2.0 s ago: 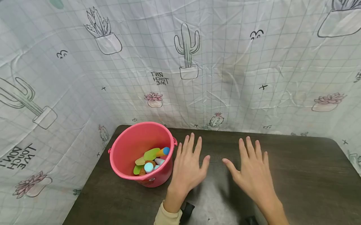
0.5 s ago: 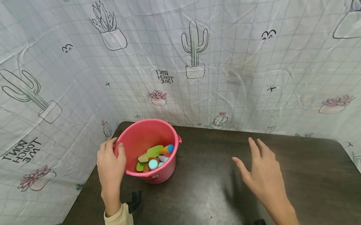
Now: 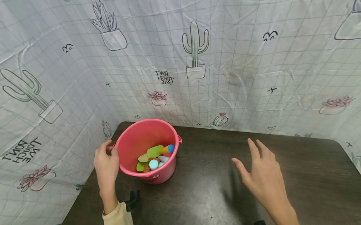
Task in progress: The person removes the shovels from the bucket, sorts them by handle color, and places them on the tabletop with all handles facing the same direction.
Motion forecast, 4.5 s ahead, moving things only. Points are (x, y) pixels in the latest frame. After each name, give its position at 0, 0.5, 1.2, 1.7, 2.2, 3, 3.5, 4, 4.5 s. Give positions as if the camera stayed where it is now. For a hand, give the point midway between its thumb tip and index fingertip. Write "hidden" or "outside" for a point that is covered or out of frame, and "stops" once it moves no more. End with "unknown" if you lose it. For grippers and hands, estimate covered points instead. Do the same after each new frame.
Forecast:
right hand: (247, 149) (242, 148) (210, 131) (189, 130) (167, 133) (154, 140) (152, 144) (156, 146) (158, 148)

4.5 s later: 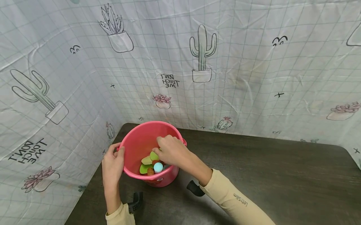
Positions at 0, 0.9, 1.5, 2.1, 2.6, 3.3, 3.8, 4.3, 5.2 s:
green shovel with yellow handle: (156, 155) (156, 155) (160, 153) (159, 154) (158, 156) (155, 157) (153, 155) (152, 148) (174, 128)
right hand: (163, 151) (171, 157) (170, 155) (170, 154) (170, 153) (169, 149) (168, 146) (171, 140) (193, 125)

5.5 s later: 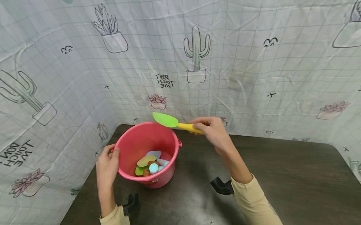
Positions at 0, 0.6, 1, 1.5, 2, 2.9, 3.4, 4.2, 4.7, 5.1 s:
green shovel with yellow handle: (178, 125) (192, 124) (197, 126) (194, 128) (207, 129) (226, 131) (233, 135) (239, 143) (238, 146) (237, 149)
right hand: (198, 124) (210, 125) (211, 130) (209, 137) (213, 138) (231, 139) (238, 142) (244, 149) (243, 152) (241, 155)

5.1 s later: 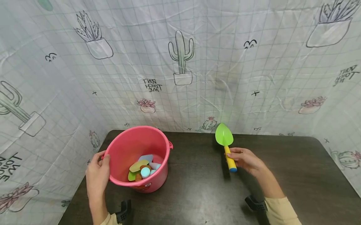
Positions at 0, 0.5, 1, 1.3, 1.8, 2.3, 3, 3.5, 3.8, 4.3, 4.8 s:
green shovel with yellow handle: (227, 148) (226, 150) (225, 151) (224, 151) (224, 152) (224, 153) (223, 155) (223, 159) stops
right hand: (231, 153) (231, 155) (230, 156) (230, 156) (230, 156) (231, 157) (231, 156) (233, 149) (232, 145) (229, 142) (224, 141)

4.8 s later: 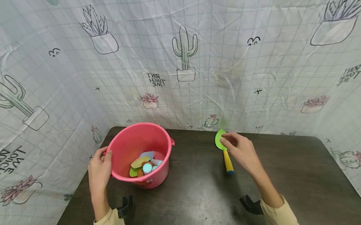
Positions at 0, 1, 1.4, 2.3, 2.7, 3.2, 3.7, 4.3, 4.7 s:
right hand: (226, 138) (209, 135) (204, 135) (189, 133) (182, 135) (171, 140) (162, 144) (149, 151) (147, 153)

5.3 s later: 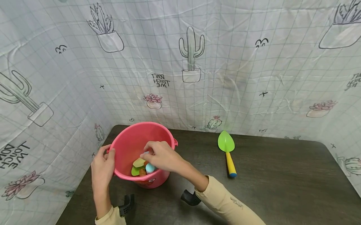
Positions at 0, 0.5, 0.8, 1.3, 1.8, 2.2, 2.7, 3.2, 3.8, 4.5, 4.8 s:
right hand: (149, 154) (149, 157) (148, 158) (148, 160) (148, 160) (149, 162) (151, 165) (154, 166) (153, 165) (152, 159) (150, 156)

